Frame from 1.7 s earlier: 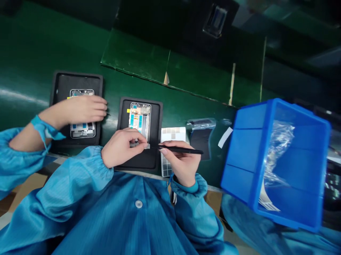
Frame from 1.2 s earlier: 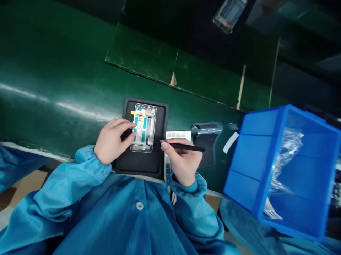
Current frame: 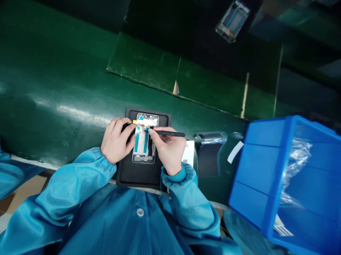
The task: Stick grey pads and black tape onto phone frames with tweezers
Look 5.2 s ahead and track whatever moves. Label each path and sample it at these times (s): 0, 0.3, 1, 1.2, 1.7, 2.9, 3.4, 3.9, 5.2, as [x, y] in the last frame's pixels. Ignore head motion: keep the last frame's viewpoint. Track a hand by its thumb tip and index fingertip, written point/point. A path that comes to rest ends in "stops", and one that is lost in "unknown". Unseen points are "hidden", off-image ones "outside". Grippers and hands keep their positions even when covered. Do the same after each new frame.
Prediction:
black tweezers: [166, 133] [166, 133] [165, 133] [165, 133] [175, 141] [188, 183] [207, 188] [229, 197] [224, 152]
black tray with phone frame: [144, 148] [144, 148] [144, 148] [144, 148] [144, 148] [110, 137] [52, 110] stops
black tray with phone frame: [230, 25] [230, 25] [230, 25] [230, 25] [230, 25] [230, 25] [230, 25] [231, 17] [164, 114]
left hand: [134, 135]/[137, 126] [134, 135]/[137, 126] [134, 135]/[138, 126] [135, 137]/[143, 128] [137, 137]/[145, 129] [90, 121]/[86, 110] [186, 77]/[183, 68] [209, 60]/[201, 54] [122, 88]/[122, 81]
right hand: [150, 129]/[153, 129] [150, 129]/[152, 129] [150, 129]/[152, 129] [149, 129]/[152, 129] [157, 135]/[161, 133] [172, 178]/[172, 173] [198, 185]/[190, 178] [225, 195]/[211, 185] [232, 153]/[219, 148]

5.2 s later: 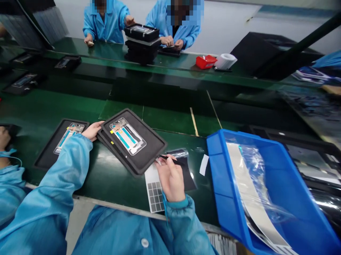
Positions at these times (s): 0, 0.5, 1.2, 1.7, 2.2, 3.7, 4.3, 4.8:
black tweezers: [167, 157] [148, 205] [210, 202] [218, 180] [218, 181] [135, 142] [134, 145] [134, 145]
black tray with phone frame: [133, 140] [125, 165] stops
black tray with phone frame: [129, 144] [121, 168] stops
black tray with phone frame: [127, 146] [118, 170] hidden hidden hidden hidden hidden hidden
left hand: [109, 127]/[109, 123] [113, 137]/[114, 133] [182, 163]/[185, 151] [190, 164]/[189, 163] [190, 164]/[188, 164] [115, 153]/[118, 145] stops
right hand: [169, 156]/[166, 156] [144, 205]/[144, 202] [194, 194]/[197, 191] [203, 172]/[210, 172] [201, 173]/[208, 171] [123, 142]/[126, 143] stops

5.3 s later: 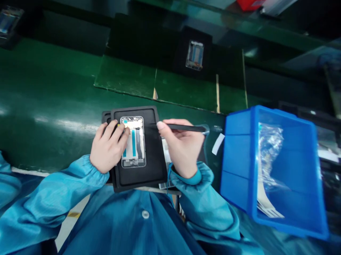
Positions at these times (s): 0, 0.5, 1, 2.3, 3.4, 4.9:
black tweezers: [178, 127] [195, 164] [194, 162] [207, 171] [160, 146] [151, 131]
small grey pad: hidden hidden hidden [166, 167] [129, 144] [128, 130]
left hand: [125, 139]/[131, 130] [170, 151]/[169, 146] [175, 148]/[174, 149] [153, 177]/[156, 159] [123, 142]/[125, 138] [121, 140]/[121, 129]
right hand: [159, 122]/[163, 122] [181, 161]/[183, 158] [182, 161]/[182, 158] [181, 167]/[190, 164] [142, 143]/[146, 141] [135, 130]/[139, 130]

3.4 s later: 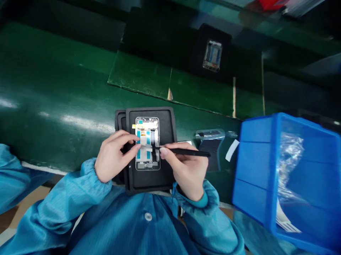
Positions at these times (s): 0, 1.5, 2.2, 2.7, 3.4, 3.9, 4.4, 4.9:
black tweezers: [181, 151] [169, 134] [177, 139] [201, 159] [222, 183] [212, 169] [206, 161] [203, 155]
black tray with phone frame: [151, 149] [151, 149] [151, 149] [153, 149] [118, 138] [82, 122] stops
small grey pad: [145, 147] [143, 131] hidden hidden hidden hidden hidden hidden
left hand: [138, 144]/[140, 140] [134, 142]/[135, 129] [139, 144]/[145, 133] [137, 146]/[141, 134] [95, 127]/[92, 120] [78, 101]/[65, 90] [178, 154]/[181, 146] [173, 156]/[177, 146]
right hand: [160, 146]/[165, 145] [151, 132]/[155, 132] [159, 134]/[163, 133] [181, 152]/[186, 150] [198, 178]/[203, 174] unknown

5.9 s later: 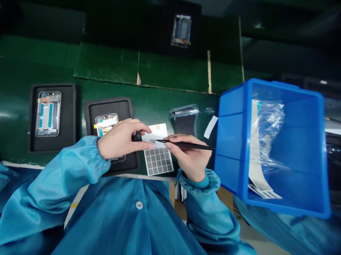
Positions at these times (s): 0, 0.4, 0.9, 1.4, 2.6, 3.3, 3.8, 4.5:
black tweezers: [185, 145] [156, 143] [139, 136] [122, 124] [131, 127] [162, 143] [220, 149] [228, 135]
small grey pad: [152, 142] [133, 144] [125, 139] [114, 131] hidden hidden hidden hidden
left hand: [151, 147]/[152, 134] [125, 142]/[126, 144] [101, 135]/[104, 130] [101, 141]/[100, 130] [103, 140]/[107, 129] [102, 145]/[106, 134] [184, 121]/[187, 109] [195, 121]/[194, 122]
right hand: [165, 142]/[170, 139] [137, 144]/[143, 139] [121, 136]/[127, 134] [107, 127]/[113, 126] [115, 128]/[119, 126] [146, 141]/[149, 139] [202, 141]/[205, 139] [212, 128]/[217, 126]

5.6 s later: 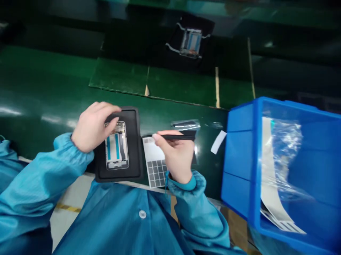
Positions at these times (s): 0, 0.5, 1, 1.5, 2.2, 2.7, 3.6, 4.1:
black tweezers: [173, 137] [128, 128] [127, 129] [128, 129] [154, 143] [138, 146] [213, 157] [234, 146]
black tray with phone frame: [119, 145] [117, 142] [117, 142] [117, 142] [118, 143] [102, 140] [67, 125] [67, 125]
small black tape strip: [147, 136] [110, 132] [110, 132] [110, 132] hidden hidden hidden hidden
left hand: [120, 118]/[123, 112] [105, 138]/[107, 129] [106, 139]/[108, 130] [107, 139]/[108, 130] [104, 139]/[102, 128] [83, 133]/[84, 126] [146, 135]/[148, 129] [195, 133]/[198, 129]
right hand: [155, 134]/[158, 133] [114, 128]/[118, 128] [114, 129]/[117, 128] [115, 129]/[118, 129] [139, 138]/[144, 135] [124, 144]/[128, 141] [194, 149]/[200, 147] [219, 138]/[224, 136]

